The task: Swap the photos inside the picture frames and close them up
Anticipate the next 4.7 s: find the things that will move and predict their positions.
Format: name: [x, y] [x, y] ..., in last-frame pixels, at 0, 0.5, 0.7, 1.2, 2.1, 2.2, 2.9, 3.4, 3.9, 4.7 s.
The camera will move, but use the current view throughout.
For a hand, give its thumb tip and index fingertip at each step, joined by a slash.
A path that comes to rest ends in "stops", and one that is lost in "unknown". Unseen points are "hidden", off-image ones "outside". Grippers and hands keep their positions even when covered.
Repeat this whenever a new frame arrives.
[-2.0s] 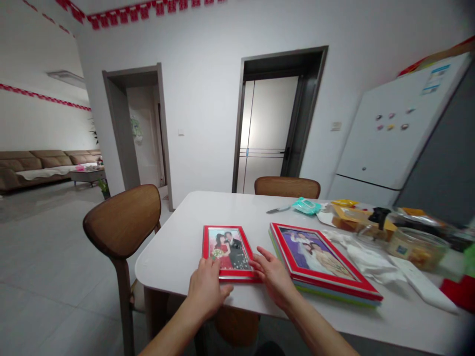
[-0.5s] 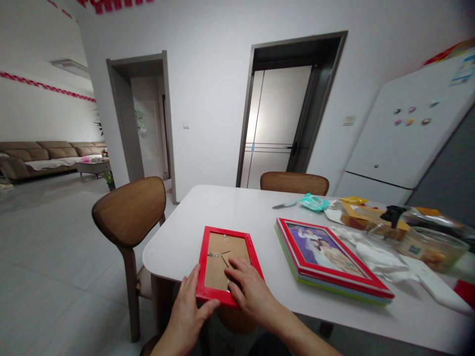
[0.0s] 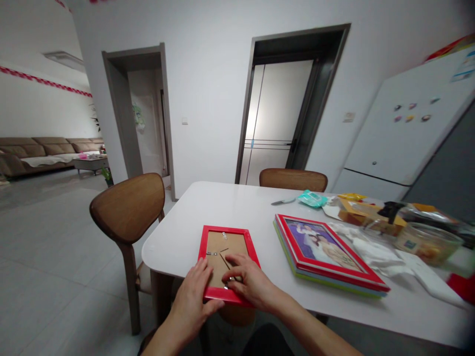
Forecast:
red picture frame: [229, 260] [232, 261] [232, 262] [231, 262] [230, 262] [231, 262] [234, 258] [235, 256] stops
brown backing board: [228, 259] [231, 260] [232, 260] [230, 260] [229, 260] [230, 260] [233, 256] [195, 245] [180, 250] [177, 250]
wedding photo of couple in red dress and dark suit: hidden hidden hidden hidden hidden hidden hidden [231, 254] [234, 255] [210, 236]
left hand: [217, 300]/[214, 268] [223, 305]/[219, 282] [221, 305]/[217, 270] [220, 305]/[216, 272] [221, 305]/[216, 270] [222, 304]/[217, 272] [226, 296]/[219, 261] [179, 249]/[179, 235] [164, 252]/[166, 242] [205, 239]/[203, 221]
right hand: [229, 282]/[221, 281] [246, 259]/[240, 252] [250, 256]/[244, 256] [238, 250]/[234, 250] [224, 236]/[225, 237] [224, 236]/[222, 235] [239, 260]/[234, 247] [232, 245]/[232, 234] [260, 256]/[258, 242] [258, 248]/[258, 232]

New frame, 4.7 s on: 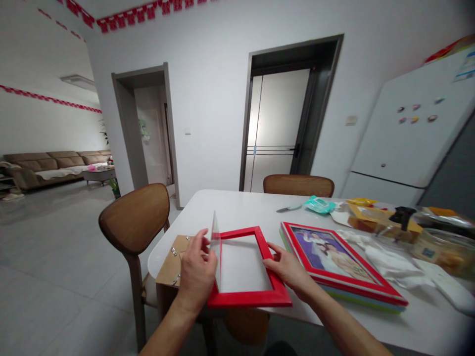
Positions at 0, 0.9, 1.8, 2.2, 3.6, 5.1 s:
brown backing board: [181, 261] [181, 261] [181, 261] [181, 261] [181, 261] [242, 267]
wedding photo of couple in red dress and dark suit: [215, 247] [208, 265] [201, 229] [251, 252] [244, 268] hidden
left hand: [210, 250]/[208, 232] [198, 281]/[200, 263] [193, 239]/[194, 230] [225, 262]/[218, 248] [245, 318]/[242, 284] [239, 294]/[239, 280]
right hand: [264, 259]/[264, 242] [270, 269]/[268, 259] [247, 264]/[241, 251] [265, 250]/[259, 240] [258, 261]/[260, 255] [264, 294]/[254, 278]

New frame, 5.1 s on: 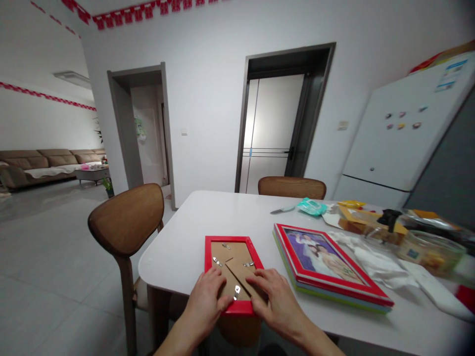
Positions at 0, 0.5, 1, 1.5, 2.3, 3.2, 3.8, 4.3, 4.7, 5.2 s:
red picture frame: [234, 271] [232, 273] [232, 274] [234, 272] [232, 275] [233, 276] [231, 281] [232, 243] [313, 235] [327, 250]
brown backing board: [233, 270] [231, 271] [231, 272] [233, 270] [231, 273] [230, 275] [229, 278] hidden hidden hidden
wedding photo of couple in red dress and dark suit: hidden hidden hidden hidden hidden hidden hidden [238, 238] [312, 233] [326, 249]
left hand: [231, 298]/[231, 283] [233, 322]/[226, 300] [230, 317]/[224, 300] [228, 318]/[225, 294] [227, 319]/[223, 296] [226, 323]/[222, 298] [229, 343]/[224, 296] [240, 268]/[236, 262] [300, 252]/[284, 235] [308, 268]/[298, 252]
right hand: [255, 298]/[246, 281] [246, 293]/[238, 283] [236, 315]/[228, 305] [251, 267]/[247, 270] [254, 270]/[248, 273] [222, 254]/[218, 252] [227, 240]/[228, 245] [247, 265]/[236, 261] [336, 240]/[331, 225] [353, 253]/[344, 245]

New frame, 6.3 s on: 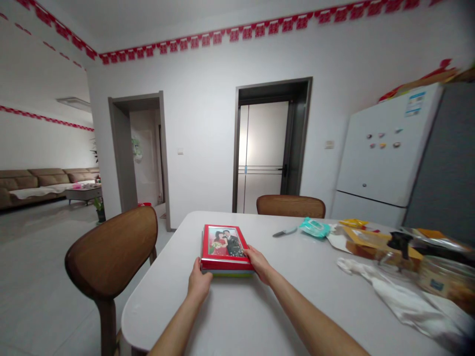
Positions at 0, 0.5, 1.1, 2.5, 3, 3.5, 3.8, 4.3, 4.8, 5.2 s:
red picture frame: [226, 244] [231, 252] [231, 252] [303, 354] [258, 349] [252, 346] [249, 345] stops
brown backing board: hidden hidden hidden outside [264, 350] [254, 351] [249, 350] [245, 354] stops
left hand: [211, 275]/[206, 256] [236, 256]/[214, 213] [206, 229]/[222, 260] outside outside outside/[232, 333] outside/[209, 317] stops
right hand: [246, 250]/[241, 244] [244, 264]/[252, 213] [249, 231]/[250, 263] [301, 312]/[282, 281] [279, 329]/[265, 305] [274, 328]/[264, 314] [268, 321]/[262, 316] [224, 325]/[222, 325] [229, 304]/[230, 306] [233, 294]/[230, 293]

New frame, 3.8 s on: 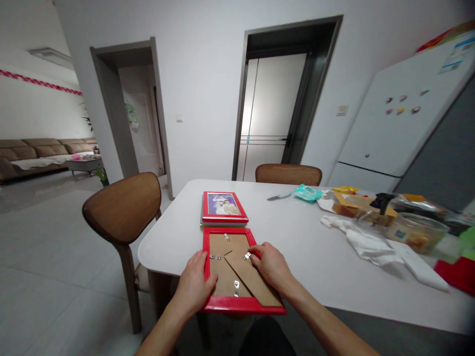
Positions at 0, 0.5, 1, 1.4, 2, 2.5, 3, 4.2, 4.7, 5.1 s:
red picture frame: [236, 266] [234, 267] [233, 267] [234, 267] [235, 266] [235, 266] [235, 268] [247, 262] [248, 259] [253, 265]
brown backing board: [235, 264] [232, 265] [231, 265] [232, 265] [233, 265] [234, 263] [216, 251] [181, 261] stops
wedding photo of couple in red dress and dark suit: hidden hidden hidden hidden hidden hidden hidden [246, 260] [237, 242] [210, 259]
left hand: [213, 273]/[206, 252] [211, 273]/[207, 253] [211, 274]/[206, 253] [211, 274]/[207, 253] [213, 272]/[208, 252] [215, 270]/[208, 251] [204, 248]/[206, 251] [188, 253]/[188, 239] [251, 269]/[257, 246] [186, 269]/[182, 254]
right hand: [253, 254]/[249, 252] [218, 256]/[216, 257] [223, 244]/[224, 246] [226, 238]/[224, 238] [241, 290]/[232, 288] [239, 271]/[233, 258] [226, 257]/[219, 243] [268, 245]/[270, 232] [265, 240]/[266, 224] [272, 252]/[267, 241]

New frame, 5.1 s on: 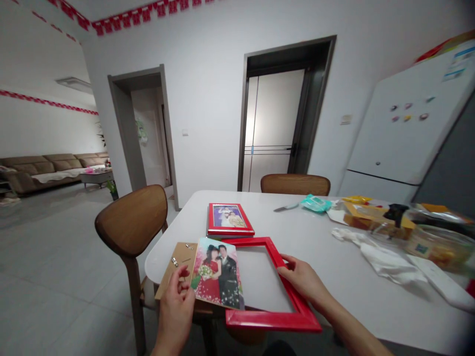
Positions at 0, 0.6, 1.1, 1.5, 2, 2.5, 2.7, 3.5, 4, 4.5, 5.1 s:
brown backing board: [180, 271] [180, 271] [180, 271] [180, 271] [180, 271] [180, 271] [180, 271] [180, 271] [188, 269] [252, 279] [253, 276]
wedding photo of couple in red dress and dark suit: [217, 273] [226, 276] [226, 275] [217, 241] [270, 273] [261, 272] [261, 272] [256, 278] [256, 277] hidden hidden
left hand: [192, 283]/[189, 267] [212, 302]/[215, 282] [222, 301]/[235, 281] [209, 258]/[210, 246] [247, 291]/[236, 267] [261, 331]/[256, 294] [259, 334]/[257, 296] [234, 329]/[238, 290] [168, 295]/[175, 275] [254, 314]/[255, 286] [253, 318]/[248, 290]
right hand: [280, 266]/[274, 255] [286, 268]/[283, 262] [291, 269]/[284, 263] [266, 267]/[258, 261] [281, 260]/[273, 248] [270, 260]/[260, 250] [270, 258]/[259, 251] [262, 264]/[263, 256] [192, 305]/[193, 281] [286, 307]/[272, 287] [278, 303]/[266, 284]

